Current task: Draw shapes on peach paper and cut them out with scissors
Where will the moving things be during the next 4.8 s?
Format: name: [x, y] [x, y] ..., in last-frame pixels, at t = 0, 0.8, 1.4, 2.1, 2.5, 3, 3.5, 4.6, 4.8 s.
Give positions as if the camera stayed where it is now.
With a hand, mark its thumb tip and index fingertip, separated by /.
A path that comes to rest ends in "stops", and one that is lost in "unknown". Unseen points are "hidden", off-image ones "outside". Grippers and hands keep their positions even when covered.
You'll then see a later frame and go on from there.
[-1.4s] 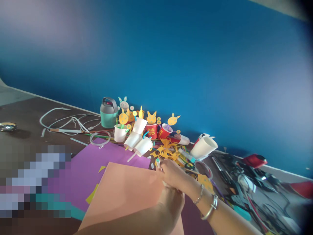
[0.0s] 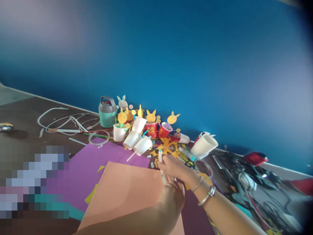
white marker with teal end: [161, 161] [164, 158] [198, 169] [182, 220] [176, 216] [170, 207] [166, 206] [169, 214] [166, 206]
small clear tape roll: [169, 180] [169, 177] [172, 183] [177, 193] [174, 192] hidden hidden hidden hidden
right hand: [160, 162]/[163, 169] [162, 159]/[165, 165] [192, 165]/[191, 173] [178, 211]/[173, 207] [174, 210]/[167, 201] [171, 202]/[163, 193] [168, 200]/[162, 195] [170, 204]/[165, 198] [168, 200]/[163, 195]

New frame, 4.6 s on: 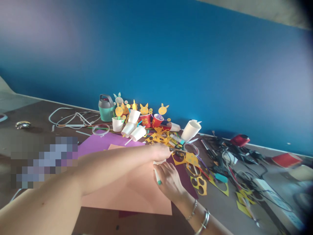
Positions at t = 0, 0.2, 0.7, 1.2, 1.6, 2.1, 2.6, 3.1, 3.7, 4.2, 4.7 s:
white marker with teal end: [157, 176] [155, 172] [155, 170] [162, 175] [168, 173] [176, 168] [183, 159] [183, 145] [176, 149] [176, 148] [171, 151]
small clear tape roll: hidden hidden hidden [161, 162] [161, 162] [161, 161] [157, 153] [154, 145] [146, 143] [146, 143] [165, 169]
right hand: [158, 170]/[154, 166] [157, 168]/[153, 165] [156, 166]/[153, 164] [161, 171]/[158, 169] [167, 172]/[163, 169] [172, 166]/[169, 166] [179, 156]/[176, 156] [181, 141]/[178, 138] [176, 144]/[170, 146] [175, 144]/[170, 144] [168, 147]/[164, 149]

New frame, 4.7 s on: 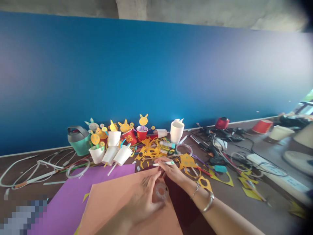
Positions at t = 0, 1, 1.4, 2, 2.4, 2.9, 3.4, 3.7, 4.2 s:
white marker with teal end: [164, 164] [169, 166] [172, 165] [171, 177] [171, 182] [173, 187] [171, 187] [172, 182] [162, 168]
small clear tape roll: [161, 191] [160, 186] stops
left hand: [161, 202]/[160, 173] [162, 197]/[161, 181] [161, 193]/[161, 179] [160, 192]/[159, 181] [161, 192]/[160, 180] [162, 193]/[161, 180] [161, 192]/[161, 180] [161, 193]/[161, 180] [160, 194]/[159, 179]
right hand: [158, 161]/[155, 164] [160, 167]/[165, 172] [163, 170]/[167, 171] [168, 179]/[166, 181] [168, 183]/[166, 186] [167, 187]/[166, 189] [167, 187]/[165, 190] [166, 183]/[165, 186] [161, 175]/[167, 181]

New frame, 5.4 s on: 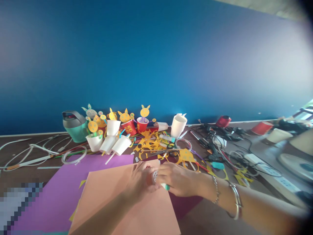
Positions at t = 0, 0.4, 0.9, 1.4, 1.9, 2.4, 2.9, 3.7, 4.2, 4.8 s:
white marker with teal end: [164, 185] [170, 166] [171, 157] [171, 158] [175, 162] [178, 197] [175, 202] [165, 170] [153, 187] [169, 175]
small clear tape roll: [156, 176] [159, 177] [159, 178] [161, 187] [162, 186] [161, 185] [161, 186] [162, 186] [152, 193] [162, 186]
left hand: [159, 185]/[158, 171] [159, 185]/[158, 171] [161, 186]/[159, 173] [164, 195]/[162, 180] [165, 200]/[159, 181] [167, 201]/[160, 182] [168, 199]/[159, 183] [165, 200]/[158, 181] [161, 192]/[158, 181] [165, 198]/[158, 181]
right hand: [163, 185]/[158, 188] [166, 169]/[164, 170] [171, 155]/[169, 158] [172, 156]/[169, 158] [172, 161]/[171, 164] [173, 196]/[168, 197] [170, 196]/[165, 197] [165, 178]/[168, 182] [153, 195]/[159, 189] [167, 180]/[163, 180]

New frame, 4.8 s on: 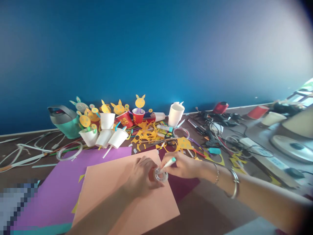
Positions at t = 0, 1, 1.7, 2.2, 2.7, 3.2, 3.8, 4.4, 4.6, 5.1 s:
white marker with teal end: [167, 164] [169, 146] [170, 144] [162, 156] [159, 158] [154, 149] [156, 145] [158, 143] [160, 146] [161, 150]
small clear tape roll: [161, 174] [161, 166] [149, 154] [141, 151] [126, 152] [118, 143] stops
peach paper sheet: [125, 189] [125, 189] [125, 189] [125, 189] [125, 189] [122, 190] [119, 187] [115, 179] [118, 176] [117, 174]
left hand: [164, 186]/[156, 171] [166, 186]/[160, 168] [149, 164]/[146, 153] [144, 155]/[140, 150] [126, 157]/[125, 147] [161, 197]/[160, 180] [158, 191]/[158, 177] [152, 193]/[151, 168] [150, 191]/[151, 168] [150, 186]/[150, 168]
right hand: [165, 169]/[161, 170] [170, 143]/[170, 145] [171, 141]/[167, 142] [160, 157]/[155, 156] [158, 161]/[151, 157] [152, 151]/[147, 149] [154, 140]/[153, 144] [155, 139]/[153, 145] [154, 143]/[155, 147] [153, 148]/[158, 152]

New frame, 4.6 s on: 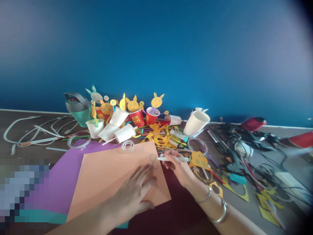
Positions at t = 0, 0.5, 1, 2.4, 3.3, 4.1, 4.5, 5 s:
white marker with teal end: [173, 159] [174, 163] [173, 167] [172, 169] [172, 170] [171, 168] stops
left hand: [153, 207]/[157, 180] [153, 201]/[156, 180] stops
right hand: [166, 154]/[166, 158] [164, 159]/[168, 165] [163, 164]/[168, 168] [163, 167]/[169, 171] [162, 168]/[170, 171] [161, 166]/[169, 170] [161, 164]/[169, 169] [161, 162]/[168, 168]

